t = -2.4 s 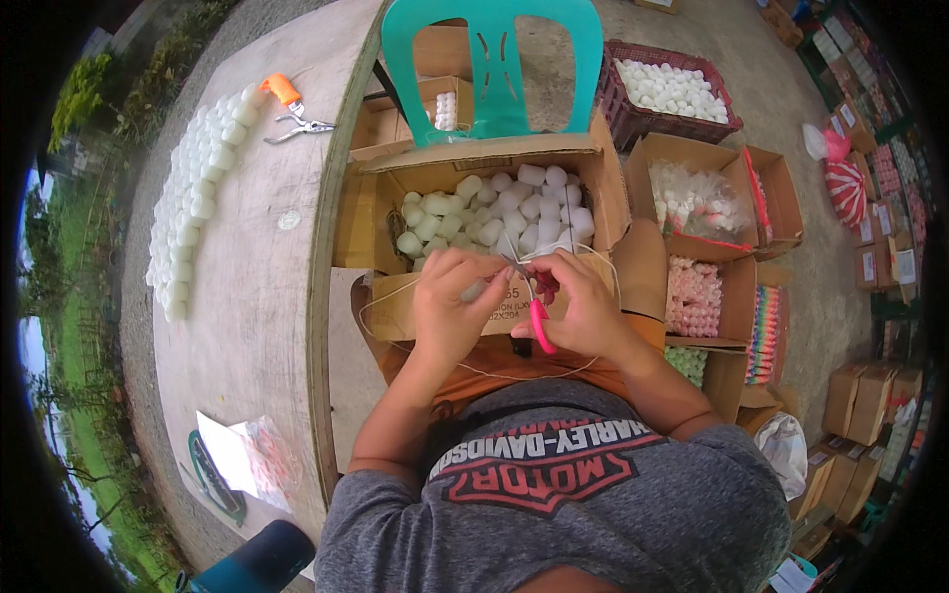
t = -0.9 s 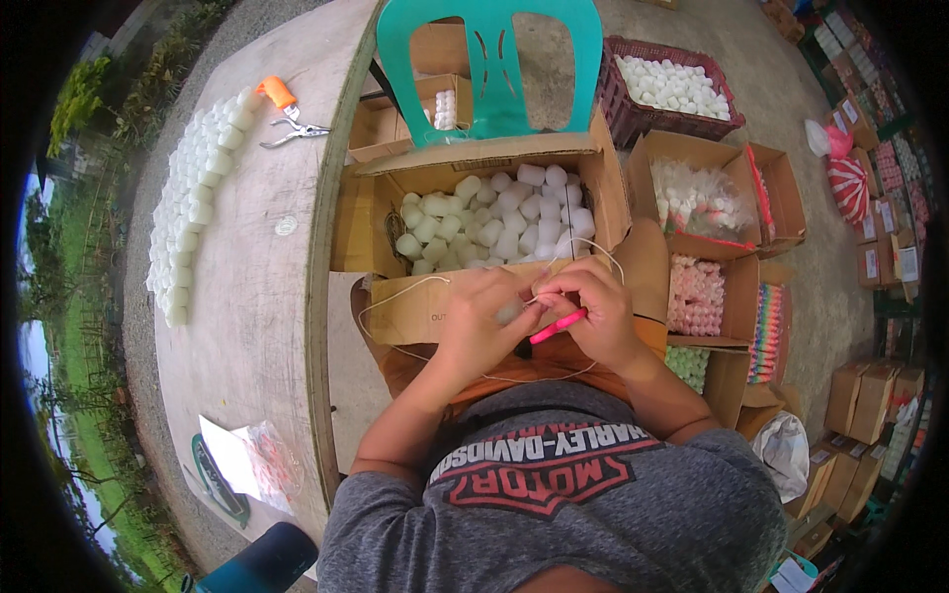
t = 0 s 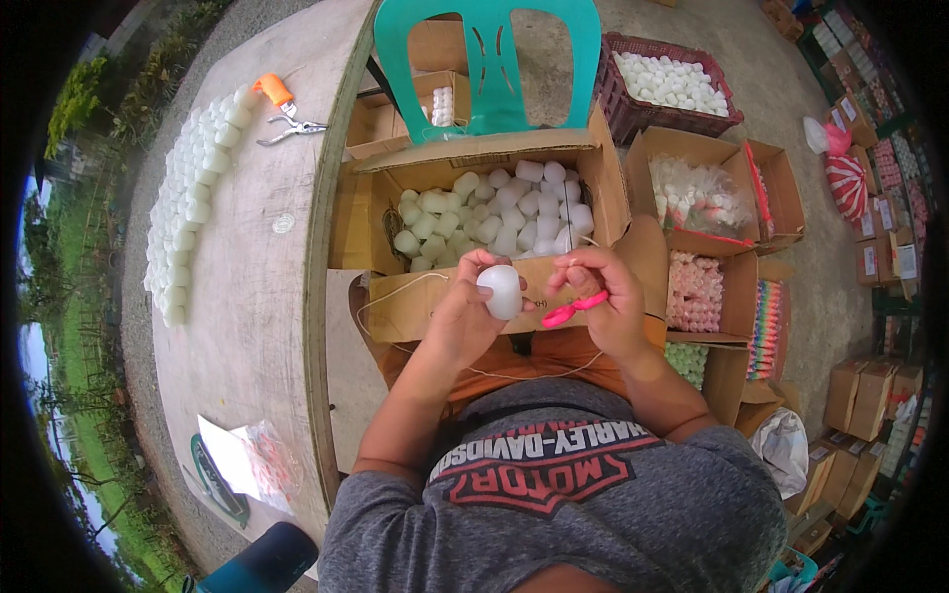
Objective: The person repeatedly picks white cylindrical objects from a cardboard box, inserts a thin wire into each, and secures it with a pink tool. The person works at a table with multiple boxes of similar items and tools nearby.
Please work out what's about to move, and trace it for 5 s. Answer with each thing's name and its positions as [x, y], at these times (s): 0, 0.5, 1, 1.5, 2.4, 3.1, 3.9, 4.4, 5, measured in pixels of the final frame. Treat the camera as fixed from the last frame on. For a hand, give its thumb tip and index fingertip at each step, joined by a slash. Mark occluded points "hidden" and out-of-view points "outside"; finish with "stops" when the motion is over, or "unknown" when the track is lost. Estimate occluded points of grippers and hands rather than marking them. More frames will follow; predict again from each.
pink-handled scissors: [574, 308] [560, 333] [560, 334] [568, 318] [543, 321] [557, 303] [549, 321] [545, 348] [542, 332]
white cylindrical candle: [500, 291] [500, 283] [503, 283] [477, 269] [499, 270] [500, 312] [483, 300] [482, 304] [500, 322]
long thin white wick string: [571, 259] [531, 287] [537, 292] [529, 277] [531, 288] [528, 277] [520, 285] [523, 303] [520, 290]
left hand: [486, 283]/[491, 254] [482, 291]/[494, 249] [506, 304]/[502, 248] [484, 288]/[461, 239] [500, 281]/[481, 241] [504, 284]/[517, 297] [512, 295]/[511, 297] [514, 306]/[511, 307] [509, 291]/[521, 293]
right hand: [562, 279]/[554, 265] [542, 298]/[548, 281] [546, 305]/[551, 287] [554, 290]/[558, 271] [532, 300]/[538, 282] [551, 275]/[558, 265] [528, 302]/[531, 288] [534, 313]/[535, 302] [537, 307]/[532, 285]

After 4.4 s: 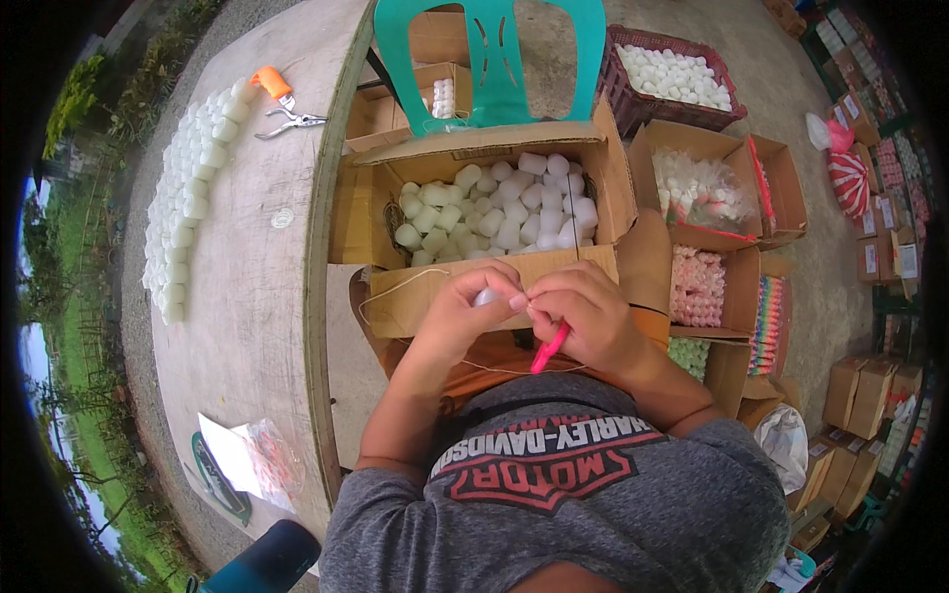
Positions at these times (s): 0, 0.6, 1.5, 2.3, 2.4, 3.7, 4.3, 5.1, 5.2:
pink-handled scissors: [550, 345] [547, 329] [550, 329] [561, 339] [561, 339] [558, 355] [601, 278] [530, 305] [529, 304]
white cylindrical candle: [486, 299] [505, 319] [488, 301] [489, 322] [489, 322] [446, 252] [469, 286] [460, 273] [463, 273]
long thin white wick string: [528, 299] [525, 286] [532, 285] [526, 303] [526, 302] [501, 302] [510, 254] [501, 236] [501, 236]
left hand: [518, 302]/[515, 302] [514, 287]/[526, 289] [517, 292]/[517, 287] [508, 305]/[513, 298] [506, 305]/[512, 299] [459, 251]/[435, 221] [469, 265]/[481, 262] [448, 246]/[475, 225] [455, 251]/[482, 233]
right hand: [540, 309]/[540, 298] [542, 303]/[537, 281] [547, 288]/[558, 283] [534, 316]/[537, 300] [534, 317]/[539, 302] [557, 330]/[537, 323] [595, 256]/[585, 228] [539, 304]/[509, 309] [531, 310]/[509, 308]

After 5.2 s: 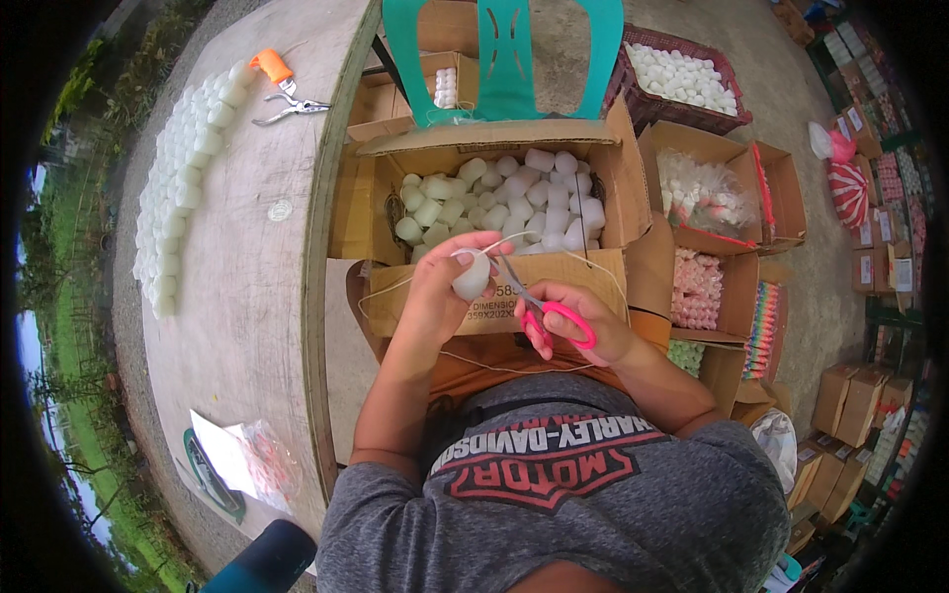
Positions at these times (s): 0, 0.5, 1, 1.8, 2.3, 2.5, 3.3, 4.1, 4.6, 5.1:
pink-handled scissors: [540, 310] [534, 310] [568, 314] [572, 274] [578, 269] [577, 269] [557, 323] [558, 336] [562, 328] [558, 325]
white cylindrical candle: [470, 274] [489, 289] [458, 274] hidden hidden hidden hidden hidden hidden hidden
white cylindrical candle: hidden hidden hidden hidden [516, 178] [499, 181] [502, 271] stops
long thin white wick string: [512, 237] [535, 254] [516, 230] [551, 238] [559, 233] [553, 237] [530, 280] [570, 288] [538, 292] [535, 285]
left hand: [463, 251]/[491, 232] [488, 272]/[516, 255] [460, 257]/[478, 241] [481, 200]/[478, 188] [522, 194]/[508, 161] [497, 179]/[502, 170] [485, 286]/[497, 240] [501, 301]/[492, 247] [480, 290]/[492, 244] [490, 294]/[497, 242]
right hand: [543, 316]/[518, 313] [527, 323]/[512, 307] [548, 326]/[538, 301] [563, 251]/[560, 236] [568, 248]/[570, 232] [567, 247]/[566, 231] [541, 291]/[546, 271] [565, 288]/[571, 281] [559, 299]/[552, 288] [546, 297]/[551, 279]

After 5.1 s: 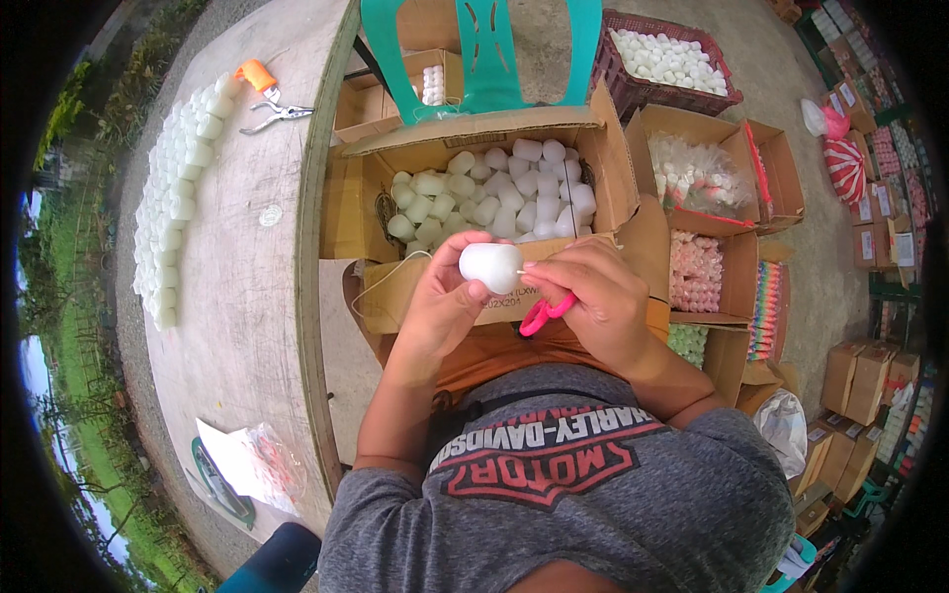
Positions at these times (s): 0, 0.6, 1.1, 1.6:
left hand: [477, 284]/[483, 233] [497, 287]/[476, 233] stops

